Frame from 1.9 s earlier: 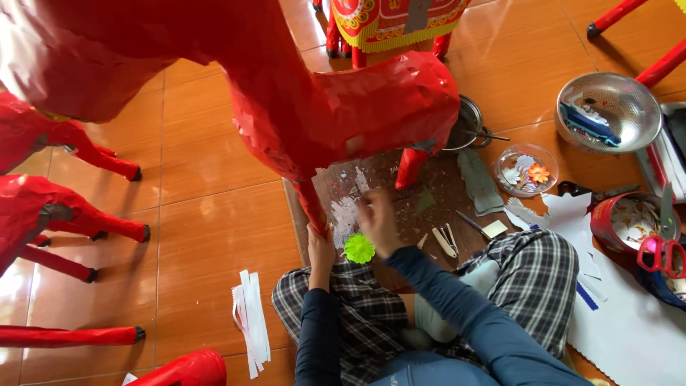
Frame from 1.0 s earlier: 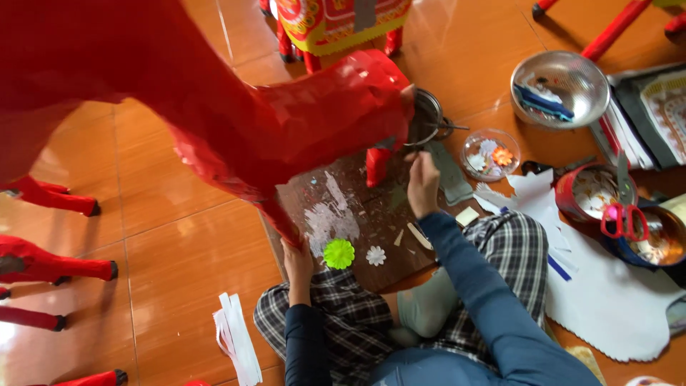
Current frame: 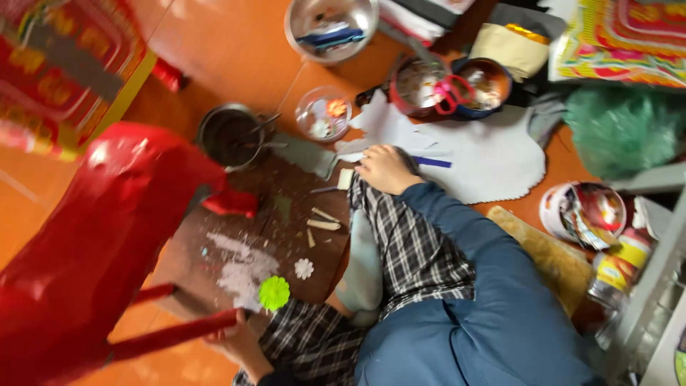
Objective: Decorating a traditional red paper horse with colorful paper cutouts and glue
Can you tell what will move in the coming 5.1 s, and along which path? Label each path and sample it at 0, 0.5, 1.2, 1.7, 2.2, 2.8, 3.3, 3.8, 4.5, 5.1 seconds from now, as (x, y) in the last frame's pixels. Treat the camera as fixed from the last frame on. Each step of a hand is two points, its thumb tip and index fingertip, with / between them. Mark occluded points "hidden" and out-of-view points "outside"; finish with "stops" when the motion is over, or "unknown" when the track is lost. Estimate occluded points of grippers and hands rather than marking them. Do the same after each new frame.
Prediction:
red and yellow patterned paper saddle panel: (643, 27) (657, 35) (428, 159) (313, 368) outside (247, 290) (161, 239) (147, 235) (169, 218) (164, 224)
left hand: (236, 309)/(201, 327) (305, 294)/(300, 288) (323, 268)/(314, 254) (267, 322)/(272, 313) (284, 312)/(275, 318) (186, 327)/(181, 323) (95, 323)/(98, 328) (73, 313)/(76, 329) (119, 151)/(67, 164) (103, 159)/(67, 167)
right hand: (355, 159)/(353, 150) (562, 81)/(584, 61) (388, 203)/(388, 205) (335, 329)/(352, 307) (273, 329)/(266, 321) (288, 159)/(268, 150) (196, 128)/(201, 132) (175, 130)/(186, 130) (175, 130)/(187, 132) (170, 152)/(164, 152)

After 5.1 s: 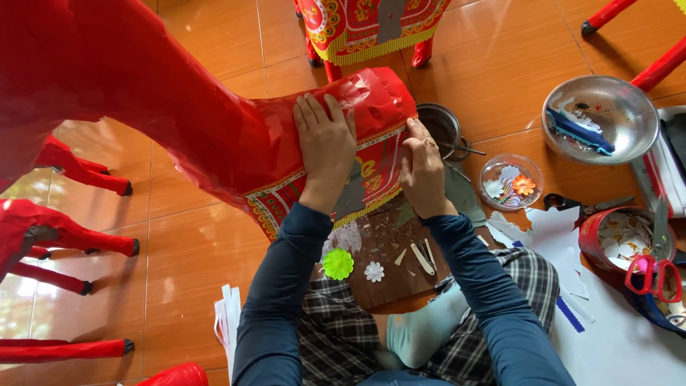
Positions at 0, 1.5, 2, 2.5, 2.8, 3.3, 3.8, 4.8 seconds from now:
red and yellow patterned paper saddle panel: (345, 184) (333, 193) stops
white fringed paper strip: (228, 322) (228, 322) (228, 322) (228, 322) (238, 330) (228, 328) (140, 273) (74, 186)
left hand: (352, 107)/(327, 93) (258, 202)/(175, 184) (186, 252)/(181, 255) (230, 297)/(231, 295) (236, 291)/(229, 287) (214, 298)/(214, 298) (122, 252)/(114, 250) (16, 54)/outside
right hand: (405, 145)/(402, 142) (429, 267)/(430, 272) (444, 260)/(437, 249) (447, 251)/(454, 263) (442, 255)/(449, 263) (435, 259)/(443, 264) (416, 254)/(422, 254) (416, 260)/(421, 264)

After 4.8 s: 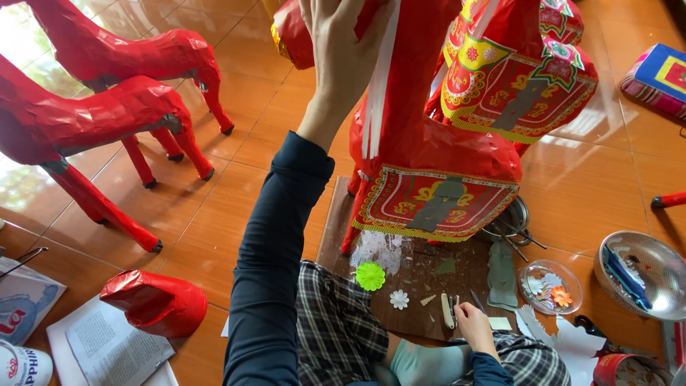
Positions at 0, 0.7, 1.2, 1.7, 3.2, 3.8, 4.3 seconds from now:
white fringed paper strip: (378, 91) (416, 98) stops
small pale paper cutout: hidden hidden hidden (538, 256) (448, 280) (498, 212) hidden
left hand: (393, 5)/outside (370, 143)/(365, 148) (469, 356)/(452, 353) (471, 355)/(455, 354) (435, 289)/(445, 279) (424, 303)/(424, 300) (426, 310)/(428, 308)
right hand: (456, 308)/(457, 314) (454, 293)/(458, 295) (504, 269)/(505, 277) (539, 258)/(543, 256) (446, 290)/(449, 283) (503, 219)/(503, 211) (485, 207)/(488, 196)

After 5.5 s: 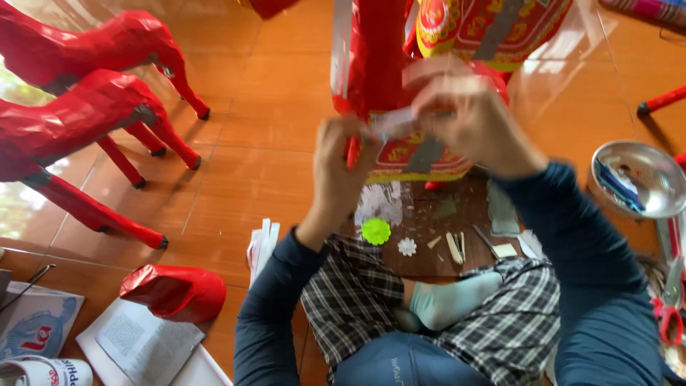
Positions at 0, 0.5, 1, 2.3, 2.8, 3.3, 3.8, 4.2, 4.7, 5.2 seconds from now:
green paper flower: (375, 231) (375, 231) (375, 231) (372, 232) (409, 238) (559, 196) (550, 169) (570, 173) (551, 187) (551, 187)
cream stapler: (456, 248) (456, 248) (456, 248) (456, 248) (456, 248) (456, 248) (456, 248) (456, 248) (493, 217) (519, 207)
right hand: (409, 124)/(419, 117) (405, 47)/(421, 55) (436, 69)/(437, 87) (416, 239)/(416, 214) (417, 239)/(421, 211) (561, 196)/(588, 183) (558, 174)/(582, 152) (554, 179)/(563, 163) (462, 218)/(468, 198) (477, 217)/(481, 190)

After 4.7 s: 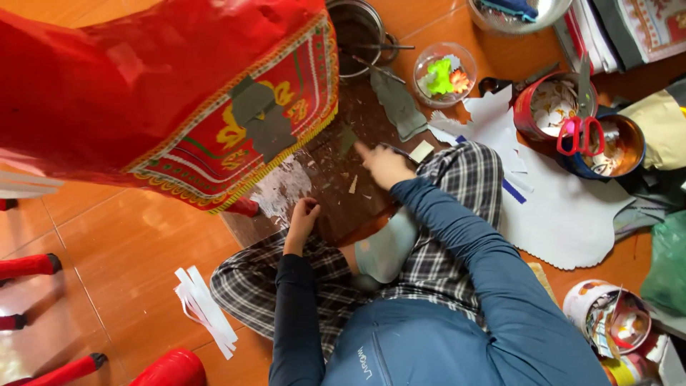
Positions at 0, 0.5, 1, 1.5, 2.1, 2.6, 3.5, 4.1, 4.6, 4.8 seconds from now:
cream stapler: (388, 153) (404, 137) (379, 159) stops
long yellow paper strip: hidden hidden outside outside outside (252, 339) (311, 261) (311, 261) (315, 226) (345, 218)
bundle of yellow paper strips: hidden hidden outside outside outside (245, 352) (300, 275) (284, 272) (200, 370) outside
left hand: (322, 204)/(317, 199) (319, 203)/(315, 198) (257, 245)/(255, 240) outside outside (211, 335)/(202, 315) (292, 269)/(285, 261) (290, 277)/(276, 259) (178, 366)/(190, 334) outside
right hand: (364, 165)/(360, 142) (374, 162)/(361, 136) (360, 201)/(340, 198) (352, 213)/(337, 208) (361, 224)/(344, 216) (330, 230)/(323, 223) (299, 268)/(296, 258) (304, 266)/(298, 257) (329, 237)/(316, 217) (346, 216)/(337, 204)

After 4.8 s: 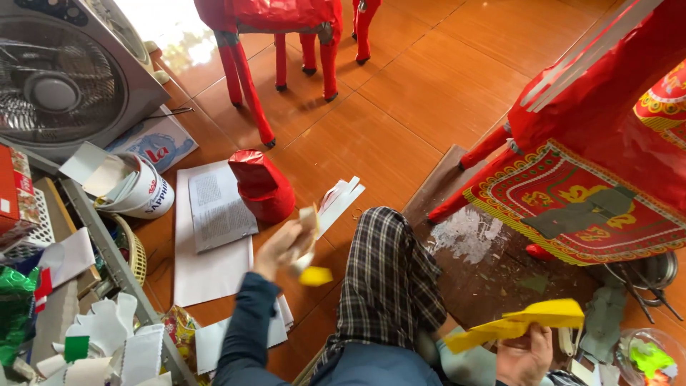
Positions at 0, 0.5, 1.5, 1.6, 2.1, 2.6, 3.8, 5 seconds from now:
thin glue brush: (637, 297) (637, 297) (637, 297) (635, 296) (630, 290) (625, 286) (594, 320) (532, 279)
long yellow paper strip: (517, 324) (505, 313) (454, 309) (459, 309) (490, 307) (458, 270) (455, 269) (472, 269)
bundle of yellow paper strips: (307, 249) (297, 337) stops
left hand: (308, 228)/(314, 233) (338, 257)/(336, 247) (474, 321)/(465, 301) (481, 320)/(472, 304) (464, 313)/(467, 313) (444, 280)/(448, 281) (455, 285)/(455, 275) (459, 287)/(457, 284)
right hand: (534, 326)/(538, 314) (517, 325)/(521, 319) (514, 302)/(523, 291) (498, 295)/(521, 290) (568, 298)/(565, 294) (605, 295)/(602, 286) (555, 342)/(560, 342) (517, 311)/(514, 291)

